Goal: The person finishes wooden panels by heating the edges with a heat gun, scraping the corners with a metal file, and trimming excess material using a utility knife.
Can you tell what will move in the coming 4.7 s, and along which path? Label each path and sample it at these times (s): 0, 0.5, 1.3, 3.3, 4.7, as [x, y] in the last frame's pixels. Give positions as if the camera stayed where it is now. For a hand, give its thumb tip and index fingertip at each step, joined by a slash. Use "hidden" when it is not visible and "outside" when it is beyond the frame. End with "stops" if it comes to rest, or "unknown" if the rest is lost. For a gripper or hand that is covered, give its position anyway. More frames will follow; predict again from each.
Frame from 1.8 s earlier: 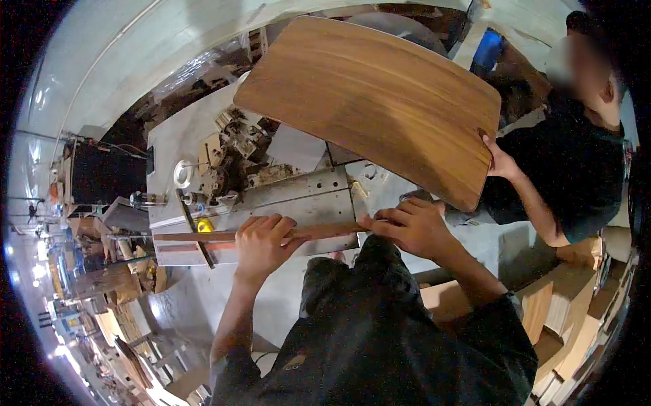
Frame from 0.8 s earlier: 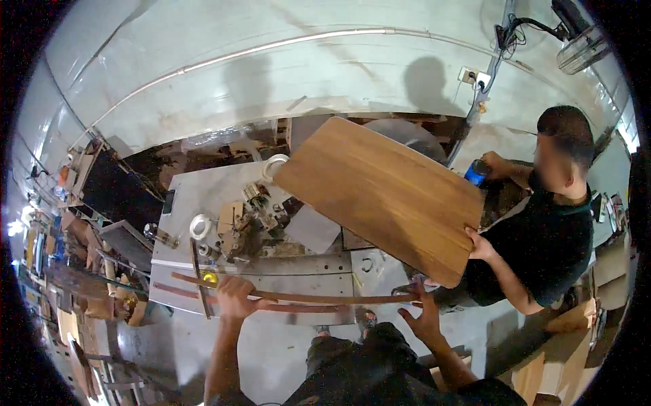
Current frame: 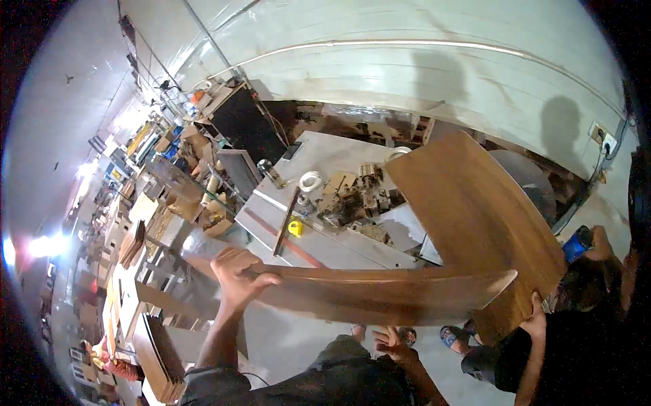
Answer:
brown wooden panel with rounded corners: [361, 294] [303, 286] [310, 248] [200, 230] [157, 352]
left hand: [288, 283]/[256, 267] [232, 278]/[217, 280] [196, 234]/[191, 240] [148, 252]/[151, 263] [143, 374]/[152, 382]

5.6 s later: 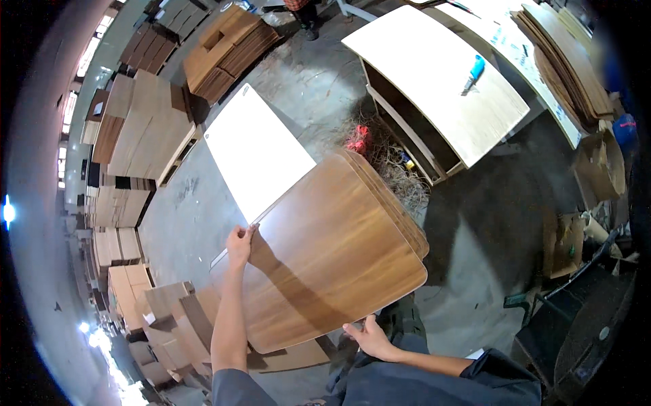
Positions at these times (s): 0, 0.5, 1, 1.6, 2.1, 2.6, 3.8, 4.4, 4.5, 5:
brown wooden panel with rounded corners: [320, 259] outside stops
left hand: [250, 226]/[244, 236] [225, 253]/[223, 254] [158, 338]/[162, 335] [372, 394]/[379, 390] [380, 404]/[385, 400] outside outside outside outside outside
right hand: [344, 325]/[355, 318] [367, 315]/[370, 309] [337, 364]/[341, 346] [308, 390]/[305, 380] [281, 393]/[275, 389] outside/[275, 405] outside outside outside outside

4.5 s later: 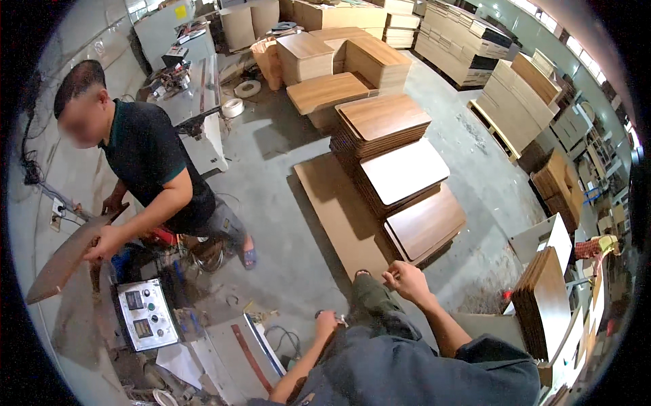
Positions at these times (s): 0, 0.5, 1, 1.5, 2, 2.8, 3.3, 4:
brown wooden panel with rounded corners: [405, 173] [405, 173] [405, 173] [405, 173] [405, 173] [405, 173] [394, 173] [417, 185]
left hand: [335, 318]/[331, 313] [282, 334]/[279, 334] [290, 347]/[291, 353] [292, 320]/[290, 321] [308, 284]/[306, 286] [341, 182]/[341, 185] [358, 168]/[355, 173] [390, 182]/[384, 182]
right hand: [381, 274]/[390, 274] [357, 282]/[364, 278] [375, 259]/[357, 277] [399, 233]/[401, 245] [417, 217]/[413, 228] [418, 200]/[413, 205] [417, 187]/[416, 192] [443, 187]/[443, 189]

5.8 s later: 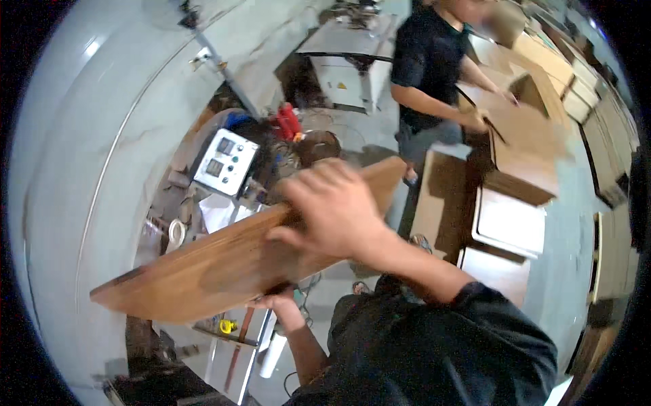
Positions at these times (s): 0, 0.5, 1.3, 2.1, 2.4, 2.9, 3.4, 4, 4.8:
brown wooden panel with rounded corners: [249, 254] [212, 218] [247, 239] [293, 186] [295, 181] [316, 190] [281, 197] [225, 213] [261, 236]
left hand: [242, 304]/[251, 269] [220, 294]/[225, 267] [194, 286]/[205, 255] [234, 218]/[228, 241] [255, 204]/[245, 223] [272, 195]/[259, 205] [224, 206]/[214, 218] [199, 213]/[188, 221] [216, 204]/[203, 207]
right hand: [274, 234]/[291, 187] [356, 192]/[364, 186] [281, 231]/[286, 201] [365, 200]/[345, 198] unknown

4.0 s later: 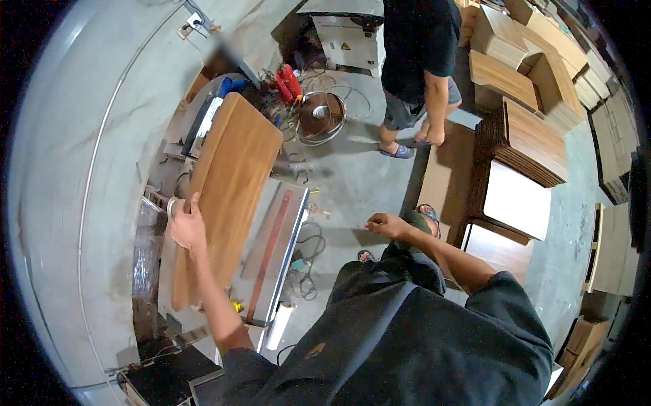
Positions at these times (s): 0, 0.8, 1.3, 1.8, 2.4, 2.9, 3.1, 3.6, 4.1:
brown wooden panel with rounded corners: [226, 193] [258, 212] [247, 145] [236, 203] [228, 214] [228, 197] [225, 192] [244, 174] [241, 174]
left hand: [196, 193]/[185, 203] [215, 181]/[200, 184] [214, 187]/[201, 191] [209, 191]/[194, 197] [226, 186]/[216, 197] [223, 193]/[211, 205] [220, 190]/[208, 203] [209, 219]/[198, 221] [218, 197]/[209, 195]
right hand: [366, 228]/[369, 228] [268, 200]/[277, 185] [275, 231]/[285, 220] [305, 225]/[317, 218] [455, 223]/[457, 238] [432, 206]/[429, 210] [416, 188]/[417, 191] [248, 146]/[233, 122] [227, 149]/[223, 146]

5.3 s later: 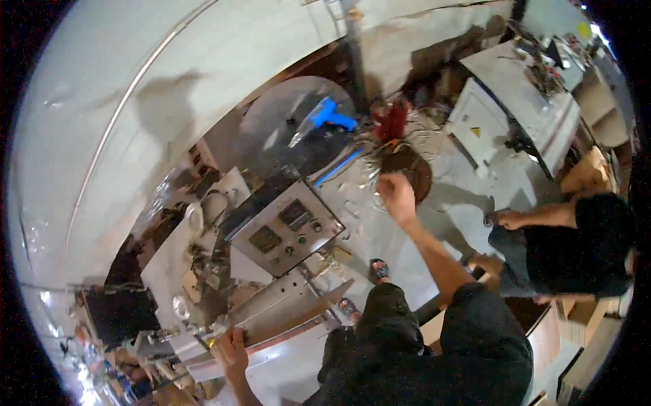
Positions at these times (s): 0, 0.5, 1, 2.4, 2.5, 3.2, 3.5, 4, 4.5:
brown wooden panel with rounded corners: [259, 333] [259, 326] [240, 333] [247, 327] [248, 326] [238, 333] [242, 342] stops
blue and black heat gun: [325, 114] [330, 113] [336, 116] [423, 74] [423, 78] [445, 154] [353, 263] [350, 276] [303, 303]
left hand: [237, 330]/[239, 333] [240, 329]/[244, 334] [251, 313]/[250, 321] [260, 296]/[260, 301] [261, 293]/[262, 299] [258, 308]/[261, 312] [242, 315]/[244, 323] stops
right hand: [376, 189]/[380, 181] [347, 132]/[352, 115] [352, 124]/[353, 111] [445, 127]/[445, 119] [441, 134]/[442, 126] [464, 189]/[470, 163] [396, 263]/[406, 235] [392, 273]/[403, 242] [353, 295]/[349, 275]

